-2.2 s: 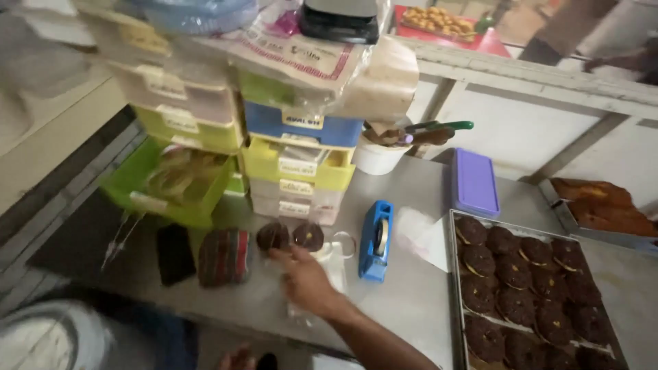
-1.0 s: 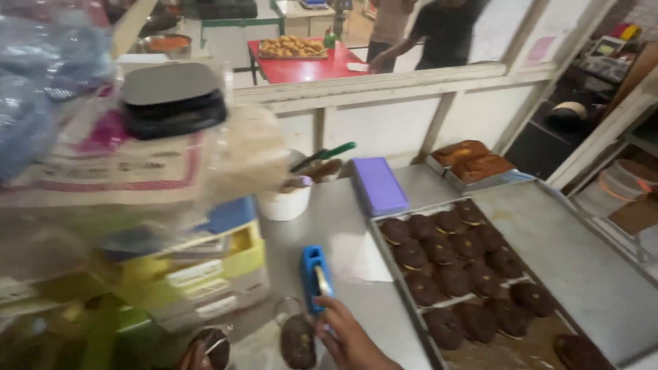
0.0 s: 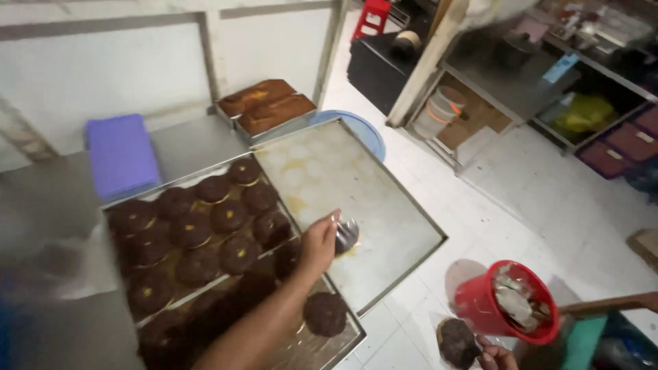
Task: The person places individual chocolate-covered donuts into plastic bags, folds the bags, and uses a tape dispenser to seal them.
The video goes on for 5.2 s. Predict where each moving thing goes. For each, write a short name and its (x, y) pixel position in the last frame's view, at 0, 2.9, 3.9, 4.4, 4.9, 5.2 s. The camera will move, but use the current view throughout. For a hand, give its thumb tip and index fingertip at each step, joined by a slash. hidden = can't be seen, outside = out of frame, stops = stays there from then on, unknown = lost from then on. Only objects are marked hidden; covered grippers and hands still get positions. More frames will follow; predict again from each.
bagged chocolate donut: (344, 236) (269, 155) stops
bagged chocolate donut: (456, 342) (294, 146) stops
clear plastic bag: hidden hidden outside outside (195, 367) outside
left hand: (336, 220)/(341, 213) outside outside outside (207, 365)/(209, 339) outside/(114, 353)
right hand: (486, 344)/(485, 345) (263, 278)/(256, 272) outside outside outside/(217, 369) outside/(180, 351)

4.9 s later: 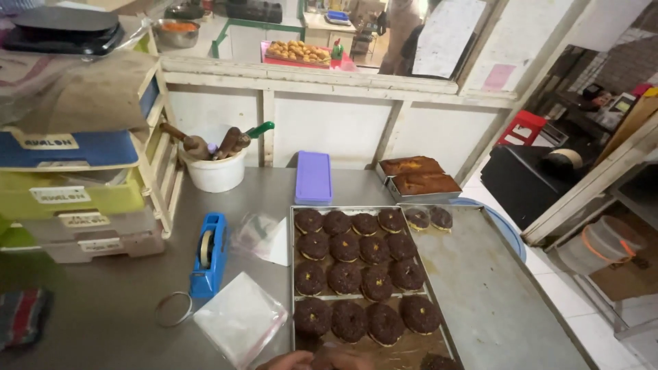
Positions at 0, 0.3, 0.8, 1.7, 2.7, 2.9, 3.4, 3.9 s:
clear plastic bag: (314, 359) (308, 345) outside outside outside (344, 355) (345, 348) (297, 323)
left hand: (315, 366)/(316, 349) (278, 348)/(267, 314) outside/(291, 327) (324, 354)/(325, 344) (323, 335)/(325, 334) (308, 318)/(311, 317) (288, 332)/(307, 332) (271, 333)/(281, 326)
right hand: (326, 361)/(342, 363) (337, 349)/(328, 329) outside outside outside/(353, 353) outside/(362, 344) outside/(353, 352) (381, 367)/outside

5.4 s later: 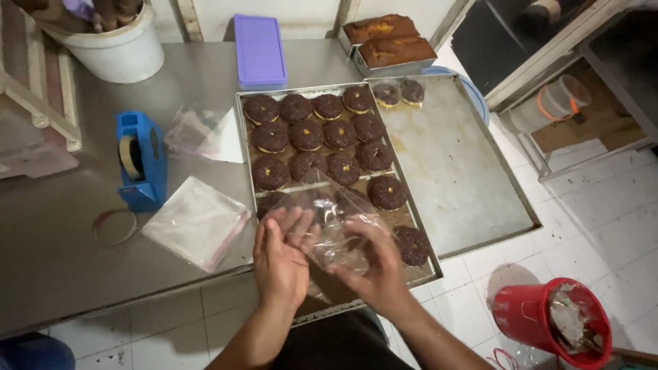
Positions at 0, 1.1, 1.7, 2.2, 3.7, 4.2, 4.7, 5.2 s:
chocolate-covered donut: (410, 246) (410, 246) (410, 246) (410, 246) (347, 253) (326, 276) (319, 256) (289, 237)
clear plastic bag: (331, 224) (335, 239) (324, 251) (326, 253) (314, 248) (301, 265) (306, 249) (302, 234)
left hand: (269, 223)/(283, 213) (269, 231)/(272, 230) (280, 237)/(282, 231) (266, 231)/(300, 232) (259, 233)/(269, 226) (244, 243)/(252, 237) (251, 233)/(272, 223) (245, 232)/(280, 212)
right hand: (329, 271)/(345, 231) (333, 284)/(354, 231) (331, 293)/(342, 236) (321, 284)/(334, 240) (362, 258)/(365, 247) (339, 270)/(340, 251) (339, 260)/(331, 241) (333, 268)/(321, 244)

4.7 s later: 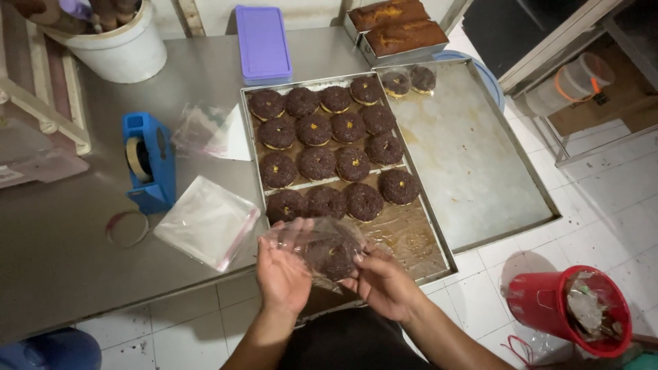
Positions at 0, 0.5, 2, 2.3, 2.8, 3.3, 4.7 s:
chocolate-covered donut: (332, 257) (301, 239) (343, 266) (328, 261) (345, 273) (345, 268) outside
clear plastic bag: (319, 250) (314, 235) (340, 248) (328, 245) (336, 246) (342, 249) (267, 369)
left hand: (262, 234)/(283, 224) (257, 233)/(290, 212) (329, 248)/(335, 230) (295, 234)/(322, 229) (317, 260)/(323, 229) (322, 244)/(306, 215) (246, 340)/(279, 338)
right hand: (353, 260)/(343, 241) (347, 269)/(333, 244) (376, 221)/(338, 232) (368, 227)/(361, 212) (383, 286)/(375, 227) (373, 248)/(355, 241) (300, 344)/(278, 315)

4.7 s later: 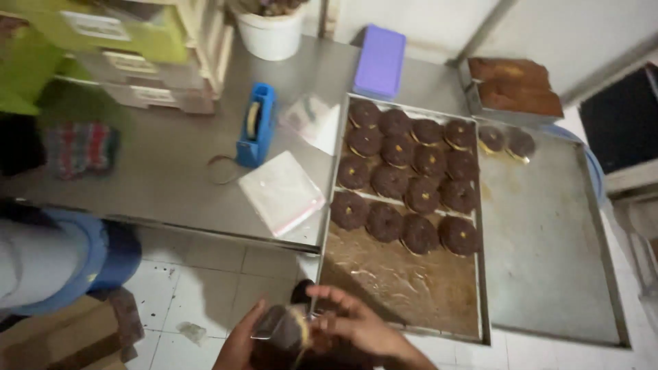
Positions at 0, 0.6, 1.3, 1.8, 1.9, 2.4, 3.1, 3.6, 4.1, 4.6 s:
chocolate-covered donut: (282, 334) (194, 268) (142, 179) (56, 166) (62, 165) (143, 189) (278, 203) (232, 186) (189, 167) (144, 174)
clear plastic bag: (282, 329) (196, 263) (145, 176) (65, 166) (69, 166) (145, 191) (280, 201) (234, 183) (189, 162) (145, 171)
left hand: (273, 297)/(299, 310) (168, 249)/(183, 256) (127, 142)/(145, 149) (63, 122)/(80, 144) (72, 125)/(84, 150) (133, 166)/(145, 183) (263, 169)/(286, 179) (208, 161)/(231, 161) (164, 149)/(190, 148) (110, 156)/(137, 154)
right hand: (319, 321)/(308, 289) (261, 140)/(263, 145) (250, 143)/(243, 148) (239, 163)/(238, 174) (205, 172)/(205, 181) (181, 223)/(195, 242) (312, 221)/(314, 204) (254, 199)/(255, 202) (206, 190)/(206, 176) (253, 146)/(259, 147)

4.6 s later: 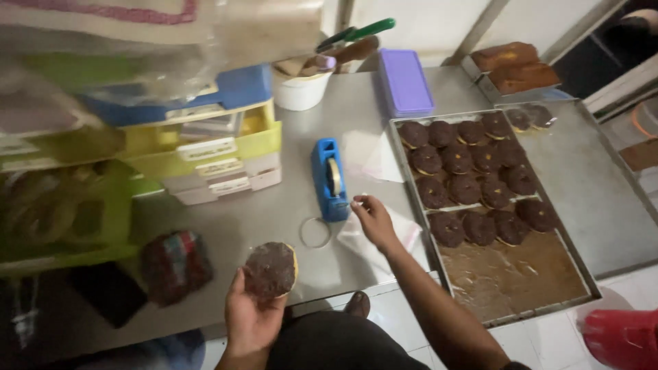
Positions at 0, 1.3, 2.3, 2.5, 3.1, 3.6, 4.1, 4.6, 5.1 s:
chocolate-covered donut: (270, 270) (257, 316) (344, 246) (379, 268) (561, 180) (533, 147) stops
clear plastic bag: (270, 267) (262, 315) (344, 242) (379, 268) (561, 180) (533, 147) stops
clear plastic bag: hidden hidden hidden hidden hidden hidden hidden (381, 272) (420, 281)
left hand: (240, 267)/(258, 254) (233, 296)/(247, 306) (324, 221)/(346, 225) (352, 234)/(367, 240) (351, 260)/(359, 267) (372, 269)/(364, 264) (379, 255)/(373, 256) (371, 277)/(370, 253) (434, 296)/(428, 254)
right hand: (353, 204)/(352, 203) (311, 303)/(316, 322) (387, 242)/(368, 224) (405, 252)/(392, 249) (580, 171)/(569, 177) (545, 155)/(552, 158) (402, 275)/(393, 262) (393, 283)/(400, 288) (434, 261)/(432, 252)

